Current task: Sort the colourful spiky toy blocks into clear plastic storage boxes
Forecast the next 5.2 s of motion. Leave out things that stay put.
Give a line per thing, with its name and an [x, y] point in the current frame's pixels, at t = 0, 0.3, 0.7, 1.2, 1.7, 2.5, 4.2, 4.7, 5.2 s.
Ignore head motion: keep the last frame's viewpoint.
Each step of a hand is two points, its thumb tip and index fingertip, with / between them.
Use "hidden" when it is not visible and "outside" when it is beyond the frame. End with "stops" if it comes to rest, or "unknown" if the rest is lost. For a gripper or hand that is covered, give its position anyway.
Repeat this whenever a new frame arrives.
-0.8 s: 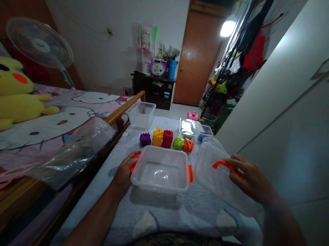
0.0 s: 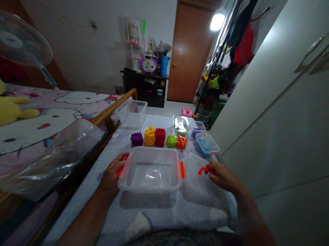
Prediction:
clear plastic lid with orange handle: [207, 182] [203, 179] [201, 177] [201, 176] [198, 175] stops
stack of orange spiky blocks: [181, 141] [181, 141] [181, 141] [181, 141] [181, 141] [181, 142] [141, 172] stops
right hand: [212, 175]/[206, 176] [207, 173]/[204, 175] [205, 171]/[197, 168] [201, 167]/[197, 164] [182, 149]/[182, 136] [179, 148]/[181, 139] [145, 183]/[148, 168] unknown

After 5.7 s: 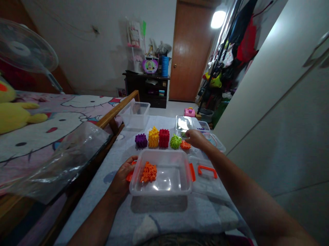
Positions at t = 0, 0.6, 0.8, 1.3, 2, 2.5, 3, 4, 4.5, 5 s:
short stack of orange square spiky blocks: [186, 146] [185, 146] [191, 140] [162, 176] stops
stack of lime green spiky blocks: [176, 141] [176, 141] [176, 141] [176, 141] [176, 141] [176, 141] [176, 141] [177, 146] [168, 171] [174, 176]
right hand: [187, 140]/[185, 138] [184, 151]/[185, 145] [192, 146]/[190, 140] [164, 186]/[164, 172] [178, 144]/[177, 144] [179, 147]/[177, 136] [177, 147]/[175, 136] [177, 157]/[171, 140] [173, 181]/[163, 165] [178, 175]/[173, 170]

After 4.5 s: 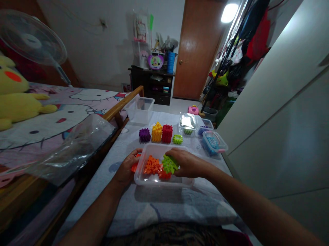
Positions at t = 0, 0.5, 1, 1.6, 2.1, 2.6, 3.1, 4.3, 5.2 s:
stack of lime green spiky blocks: [170, 165] [175, 170] [174, 174] [175, 176] [177, 172] stops
right hand: [174, 175]/[165, 159] [179, 169]/[175, 165] [177, 172]/[173, 165] [172, 169]/[170, 167] [186, 140]/[183, 137] [176, 144]/[176, 135] [177, 140]/[177, 134] [174, 140]/[176, 135] [179, 142]/[183, 137]

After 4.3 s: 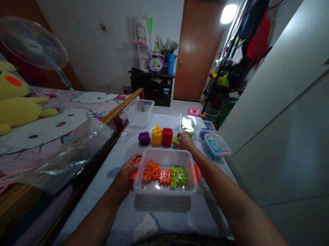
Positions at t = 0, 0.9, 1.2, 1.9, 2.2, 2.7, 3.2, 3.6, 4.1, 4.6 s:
short stack of lime green square spiky blocks: [176, 141] [179, 143] [178, 142] [179, 143] [181, 138] [163, 169] [161, 172] [161, 175] [164, 169] [160, 169]
right hand: [174, 143]/[177, 138] [180, 145]/[183, 139] [180, 148]/[180, 138] [180, 148]/[179, 141] [180, 148]/[176, 134] [166, 177]/[165, 166] [162, 183]/[159, 167] [161, 188]/[158, 170] [166, 177]/[165, 165] [166, 168]/[166, 164]

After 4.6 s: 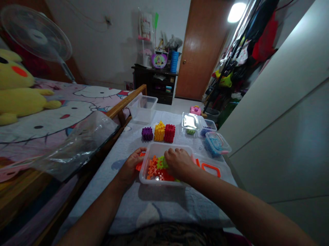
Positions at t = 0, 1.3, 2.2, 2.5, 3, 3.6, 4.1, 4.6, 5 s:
clear plastic lid with orange handle: [211, 175] [211, 175] [211, 175] [211, 175] [226, 183] [225, 184] [236, 185] [259, 190] [171, 167]
short stack of lime green square spiky blocks: [162, 163] [170, 161] [170, 161] [170, 161] [170, 161] [170, 161] [170, 161] [170, 161] hidden
left hand: [148, 158]/[147, 150] [148, 159]/[147, 151] [147, 158]/[146, 150] [148, 156]/[147, 149] [147, 154]/[147, 150] [148, 155]/[147, 150] [148, 156]/[147, 150] [144, 152]/[147, 149] [143, 152]/[147, 150]
right hand: [168, 163]/[168, 159] [175, 162]/[173, 159] [210, 173]/[207, 164] [217, 170]/[217, 162] [226, 174]/[229, 169] [231, 176]/[230, 174] [239, 175]/[238, 173] [241, 166]/[240, 161] [196, 154]/[198, 148]

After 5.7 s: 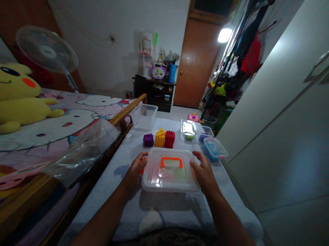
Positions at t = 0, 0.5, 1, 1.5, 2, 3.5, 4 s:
clear plastic lid with orange handle: [171, 169] [171, 167] [170, 168] [169, 167] [170, 168] [187, 120] [176, 107]
clear storage box with orange latches: [170, 176] [170, 174] [170, 174] [169, 174] [170, 174] [185, 132] [175, 116]
right hand: [191, 161]/[192, 153] [192, 159]/[196, 153] [194, 170]/[191, 161] [190, 172]/[190, 159] [186, 172]/[187, 158] unknown

